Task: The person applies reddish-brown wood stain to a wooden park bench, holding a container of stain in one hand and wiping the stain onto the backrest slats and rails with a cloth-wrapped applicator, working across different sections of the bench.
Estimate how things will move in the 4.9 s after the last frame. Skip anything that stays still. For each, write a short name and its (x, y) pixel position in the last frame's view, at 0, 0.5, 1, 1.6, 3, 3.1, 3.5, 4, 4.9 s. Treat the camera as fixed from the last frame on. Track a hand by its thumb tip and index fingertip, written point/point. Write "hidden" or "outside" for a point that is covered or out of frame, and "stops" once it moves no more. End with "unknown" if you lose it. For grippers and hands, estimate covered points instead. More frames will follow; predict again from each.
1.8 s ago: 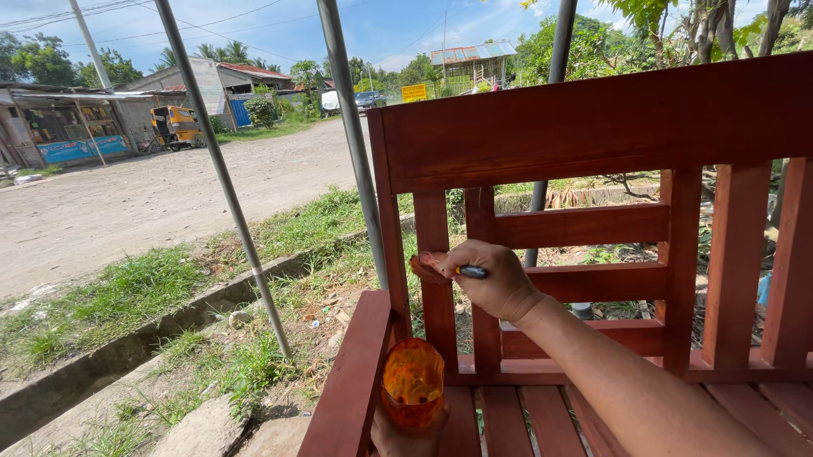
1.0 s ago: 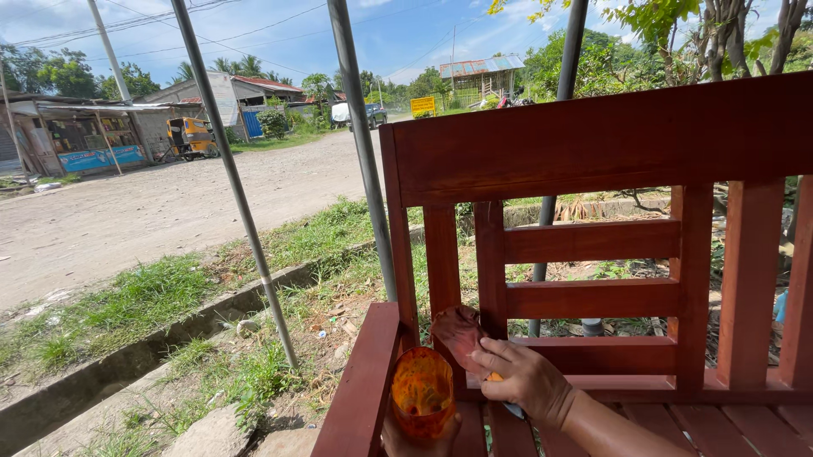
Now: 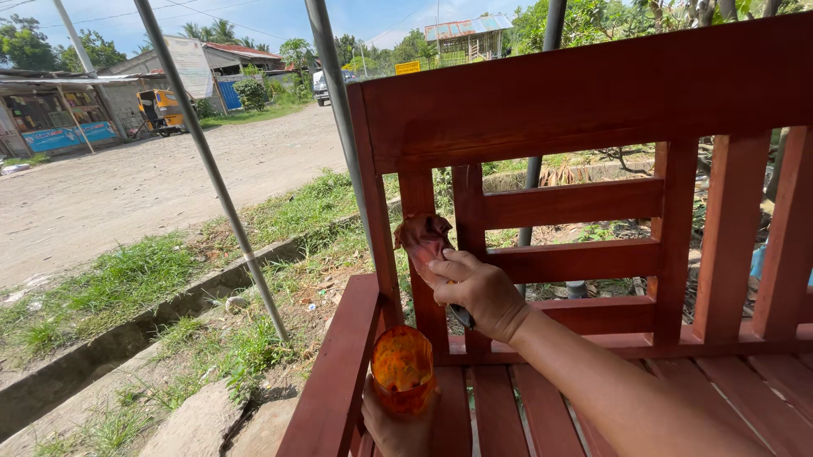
cloth-wrapped brush with yellow and black handle: (432, 256) (440, 353) (454, 383) (465, 350) (477, 193) (475, 190) (473, 279) (450, 293) (432, 223)
left hand: (445, 376)/(359, 351) (440, 383)/(357, 365) (444, 383)/(365, 365) (451, 384)/(374, 366) (451, 378)/(368, 356) (451, 380)/(367, 355) (452, 383)/(365, 360) (452, 375)/(368, 358) (452, 375)/(370, 353)
right hand: (444, 294)/(442, 296) (451, 385)/(446, 386) (462, 388)/(453, 391) (467, 356)/(466, 355) (469, 186)/(478, 188) (469, 182)/(479, 185) (462, 271)/(466, 270) (446, 290)/(451, 286) (434, 210)/(434, 205)

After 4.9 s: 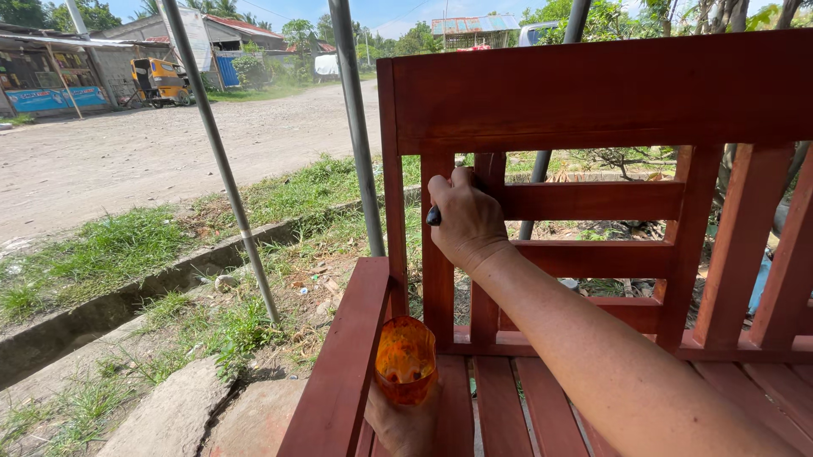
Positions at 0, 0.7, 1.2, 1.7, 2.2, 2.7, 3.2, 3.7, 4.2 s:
orange-stained plastic container: (405, 361) (402, 362) (399, 366) (396, 375) (402, 374) (405, 373) (395, 379) (382, 377) (380, 374)
cloth-wrapped brush with yellow and black handle: (434, 215) (464, 331) (471, 329) (461, 307) (432, 297) (435, 282) (437, 369) (467, 363) (559, 365)
left hand: (443, 369)/(363, 342) (441, 375)/(359, 349) (437, 381)/(355, 351) (430, 391)/(360, 362) (439, 394)/(364, 363) (438, 396)/(369, 370) (429, 398)/(365, 381) (416, 396)/(354, 386) (416, 396)/(353, 385)
right hand: (437, 201)/(437, 197) (453, 322)/(456, 319) (457, 316)/(467, 318) (462, 304)/(472, 308) (419, 287)/(424, 287) (426, 280)/(428, 279) (421, 380)/(416, 368) (485, 381)/(476, 379) (583, 384)/(572, 381)

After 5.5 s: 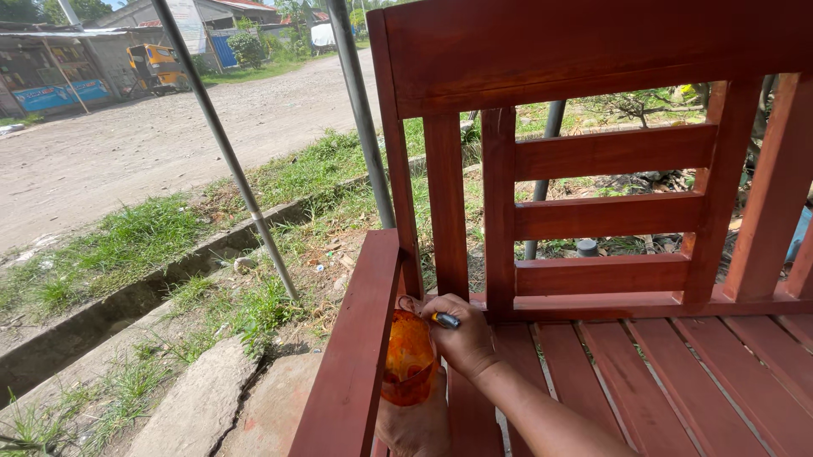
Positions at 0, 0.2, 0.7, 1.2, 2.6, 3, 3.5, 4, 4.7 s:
orange-stained plastic container: hidden hidden hidden hidden (398, 350) (400, 347) (422, 342) stops
cloth-wrapped brush with yellow and black handle: (429, 314) (428, 291) (441, 336) (594, 328) (534, 321) (639, 310) (524, 316) (634, 314) (642, 320)
right hand: (426, 317)/(422, 311) (427, 301)/(427, 298) (447, 346)/(443, 341) (603, 342)/(605, 339) (556, 334)/(546, 338) (655, 320)/(642, 324) (532, 323)/(528, 328) (637, 329)/(631, 330) (655, 339)/(644, 335)

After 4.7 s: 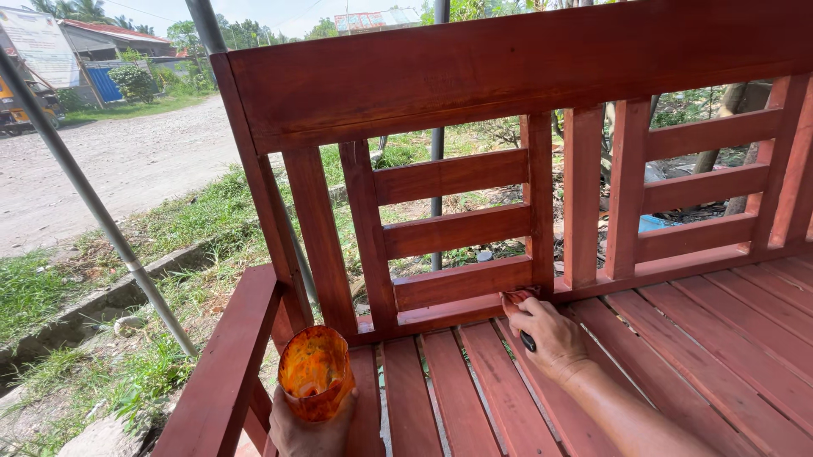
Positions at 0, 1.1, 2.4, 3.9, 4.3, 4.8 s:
orange-stained plastic container: (315, 373) (321, 372) (385, 381) (382, 376) (374, 368) (372, 369)
cloth-wrapped brush with yellow and black handle: (517, 317) (393, 326) (429, 328) (438, 317) (470, 306) (449, 309)
left hand: (356, 390)/(275, 378) (362, 389)/(283, 371) (413, 410)/(351, 348) (416, 397)/(347, 354) (408, 394)/(350, 353) (405, 395)/(350, 356)
right hand: (529, 333)/(520, 330) (392, 347)/(388, 347) (442, 339)/(450, 332) (455, 315)/(462, 308) (486, 305)/(494, 300) (460, 308)/(471, 303)

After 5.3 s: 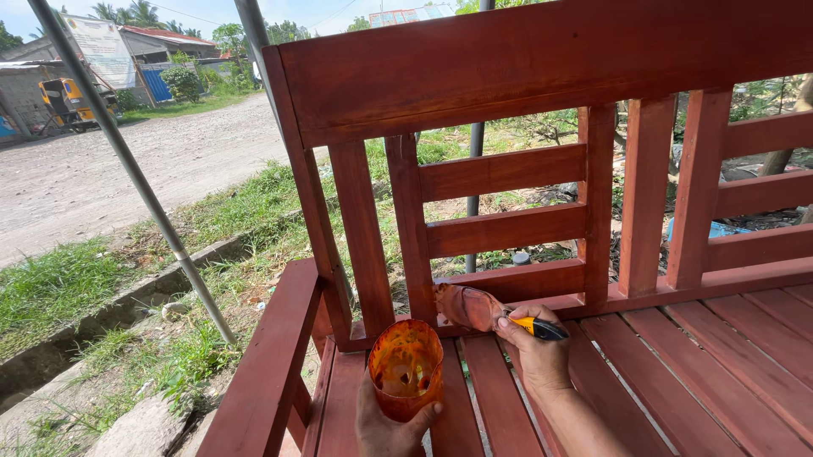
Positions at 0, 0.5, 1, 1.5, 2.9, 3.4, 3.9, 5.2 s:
orange-stained plastic container: (406, 368) (408, 367) (407, 368) (407, 366) (407, 365) (402, 368) (395, 370) (590, 309)
cloth-wrapped brush with yellow and black handle: (493, 314) (482, 308) (473, 320) (465, 345) (499, 300) (537, 310) (680, 273) (647, 93)
left hand: (442, 397)/(388, 354) (442, 396)/(388, 352) (443, 396)/(387, 353) (445, 397)/(389, 352) (445, 394)/(389, 351) (440, 394)/(387, 354) (431, 389)/(382, 346) (637, 340)/(545, 277)
right hand: (502, 316)/(513, 314) (485, 312)/(494, 310) (475, 334)/(486, 331) (469, 364)/(478, 361) (503, 306)/(513, 305) (541, 316)/(548, 313) (683, 280)/(691, 277) (653, 119)/(646, 114)

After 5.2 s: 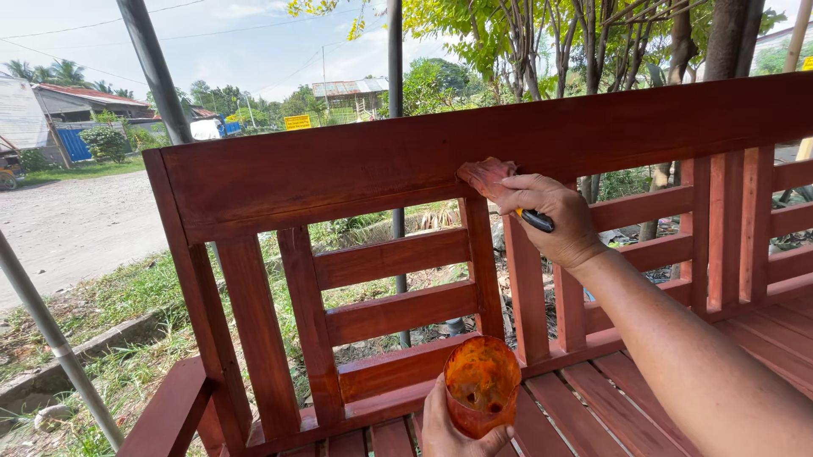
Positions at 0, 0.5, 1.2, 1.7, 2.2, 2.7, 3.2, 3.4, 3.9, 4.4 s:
orange-stained plastic container: (481, 385) (475, 381) (474, 381) (482, 384) (476, 373) (480, 374) (495, 390) (494, 395) (507, 398) (524, 421)
cloth-wrapped brush with yellow and black handle: (502, 190) (495, 208) (530, 375) (569, 320) (548, 213) (540, 224) (547, 325) (549, 351) (564, 396) (577, 367)
left hand: (521, 414)/(442, 353) (517, 407)/(452, 347) (512, 413)/(443, 363) (523, 421)/(455, 362) (519, 407)/(458, 348) (526, 404)/(464, 349) (536, 420)/(471, 363) (536, 424)/(469, 369) (544, 441)/(475, 375) (547, 436)/(486, 366)
right hand: (510, 211)/(503, 207) (509, 232)/(497, 232) (538, 414)/(527, 407) (583, 350)/(578, 342) (561, 230)/(553, 225) (550, 250)/(543, 249) (559, 353)/(552, 349) (564, 378)/(556, 375) (578, 418)/(565, 415) (599, 384)/(594, 372)

